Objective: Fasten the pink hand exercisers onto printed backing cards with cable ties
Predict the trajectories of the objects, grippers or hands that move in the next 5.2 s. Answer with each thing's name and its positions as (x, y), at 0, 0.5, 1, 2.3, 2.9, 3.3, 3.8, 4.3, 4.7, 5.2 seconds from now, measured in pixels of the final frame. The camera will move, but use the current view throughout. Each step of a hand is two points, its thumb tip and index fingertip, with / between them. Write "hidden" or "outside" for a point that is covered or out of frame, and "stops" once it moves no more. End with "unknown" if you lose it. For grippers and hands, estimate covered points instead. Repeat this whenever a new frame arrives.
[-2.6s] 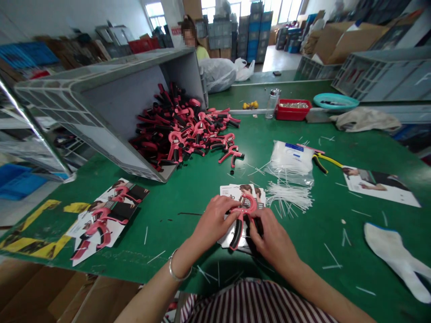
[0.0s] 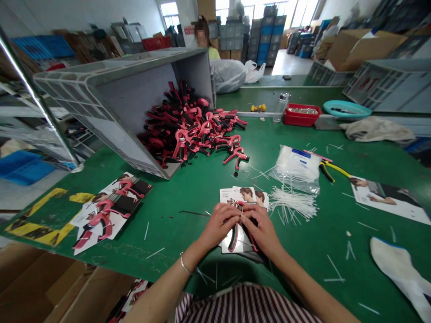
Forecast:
left hand: (240, 217)/(244, 216) (247, 237)/(250, 240) (226, 242)/(224, 240) (231, 237)/(232, 236) (230, 239)/(231, 240) (230, 239)/(230, 243) (232, 241)/(233, 243) (232, 242)/(233, 246) (231, 240)/(230, 232) (229, 228)/(230, 227)
right hand: (242, 218)/(241, 222) (246, 214)/(244, 212) (238, 246)/(239, 249) (235, 238)/(237, 240) (235, 238)/(237, 243) (237, 239)/(237, 243) (235, 241)/(238, 245) (239, 243)/(242, 247) (246, 237)/(243, 243) (324, 181)/(340, 170)

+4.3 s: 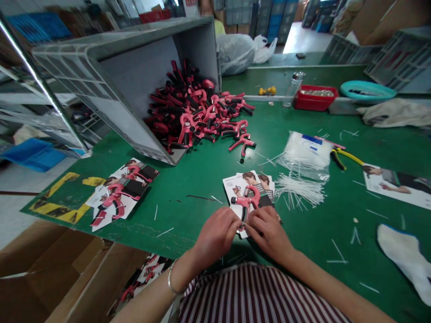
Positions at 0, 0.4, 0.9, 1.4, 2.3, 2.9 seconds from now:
pink and black hand exerciser: (247, 202) (248, 198) (246, 203) (248, 201) (253, 198) (245, 191)
printed backing card: (244, 205) (246, 201) (249, 206) (247, 203) (251, 190) (244, 193)
yellow and black cutting pliers: (341, 156) (341, 156) (341, 156) (329, 171) (282, 228) (265, 229)
left hand: (240, 223)/(240, 227) (238, 222)/(237, 215) (237, 210)/(238, 210) (240, 206)/(242, 203) (244, 208)/(241, 198) (234, 196)/(233, 197)
right hand: (246, 225)/(248, 229) (253, 220)/(250, 224) (336, 167)/(355, 156) unknown

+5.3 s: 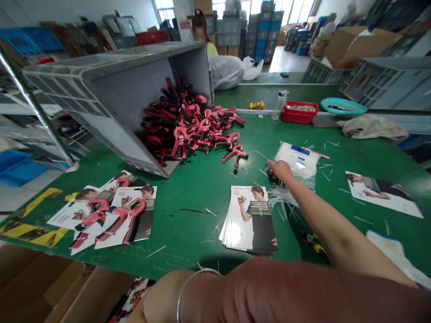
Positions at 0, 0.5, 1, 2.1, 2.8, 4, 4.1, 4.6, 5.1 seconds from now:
printed backing card: (250, 218) (250, 218) (250, 218) (250, 218) (257, 217) (222, 220) (221, 219) (228, 227) (228, 232)
white cable tie: hidden hidden (251, 173) (262, 228) (259, 237) (250, 220) (245, 220) (233, 220) (233, 223)
right hand: (270, 162)/(272, 173) (269, 160)/(271, 160) (263, 176)/(263, 177) (256, 238)/(256, 240) (264, 225)/(262, 226) (237, 217)/(233, 212) (235, 218)/(230, 215) (233, 220)/(229, 221) (235, 222)/(232, 222)

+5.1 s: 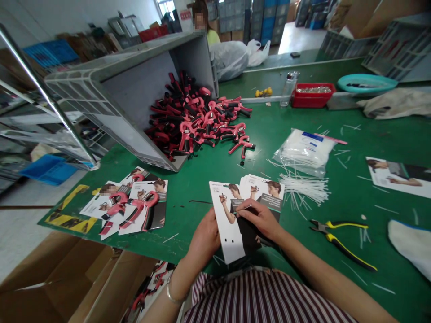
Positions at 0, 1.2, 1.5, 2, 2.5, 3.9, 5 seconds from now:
printed backing card: (234, 221) (231, 214) (226, 211) (226, 209) (228, 207) (253, 221) (251, 234)
left hand: (229, 226)/(236, 216) (229, 223)/(227, 228) (223, 216)/(223, 213) (224, 215)/(228, 208) (222, 212)/(222, 206) (229, 205)/(229, 201) (235, 209)/(239, 208)
right hand: (240, 212)/(238, 211) (243, 212)/(233, 212) (238, 216)/(231, 210) (236, 213)/(234, 211) (235, 211)/(233, 210) (307, 149)/(310, 146) (265, 205)/(260, 200)

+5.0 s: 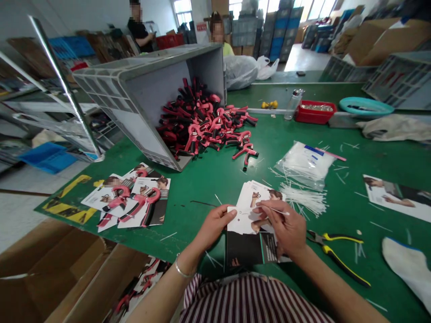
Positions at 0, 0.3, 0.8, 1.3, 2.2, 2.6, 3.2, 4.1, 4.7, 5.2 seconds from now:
printed backing card: (253, 236) (249, 230) (266, 245) (257, 224) (265, 216) (261, 213) (257, 201) (252, 212) stops
pink and black hand exerciser: (246, 153) (246, 153) (246, 153) (246, 153) (246, 153) (246, 153) (246, 147) (256, 203) stops
white cable tie: (273, 209) (249, 208) (264, 213) (247, 199) (254, 198) (255, 206) (257, 218) hidden hidden hidden
left hand: (238, 212)/(241, 211) (240, 208)/(244, 205) (235, 218)/(236, 216) (228, 207)/(234, 208) (237, 191)/(240, 189) (243, 194)/(239, 195) (244, 215)/(239, 222) (251, 196)/(257, 194) (259, 195)/(258, 196) (257, 195)/(260, 194)
right hand: (268, 210)/(264, 204) (254, 212)/(247, 208) (252, 206)/(250, 208) (240, 196)/(238, 198) (249, 200)/(249, 196) (259, 189)/(257, 191) (241, 150)/(238, 150) (271, 214)/(267, 206) (261, 198)/(259, 202) (261, 203)/(257, 205)

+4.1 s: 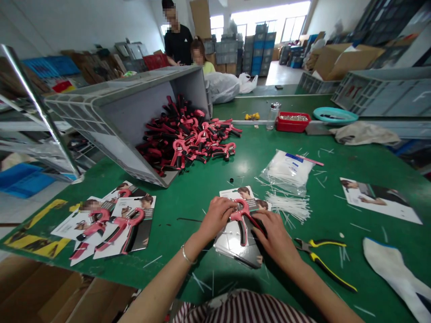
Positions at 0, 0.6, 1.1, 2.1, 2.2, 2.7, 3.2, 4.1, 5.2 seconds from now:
printed backing card: (237, 226) (238, 224) (239, 224) (238, 217) (238, 219) (237, 211) (238, 215) stops
pink and black hand exerciser: (241, 216) (242, 214) (243, 213) (240, 207) (239, 209) stops
left hand: (235, 209)/(241, 207) (243, 207)/(243, 208) (241, 208)/(244, 207) (247, 214)/(247, 217) (250, 225)/(251, 226) (233, 232)/(227, 226) (225, 230)/(231, 231) (233, 228)/(234, 227) (234, 228)/(233, 234)
right hand: (255, 227)/(251, 219) (245, 211)/(244, 215) (246, 216)/(242, 219) (246, 207)/(243, 199) (245, 206)/(243, 199) (244, 226)/(244, 228) (239, 223)/(237, 227) (239, 228)/(244, 231) (236, 231)/(238, 234)

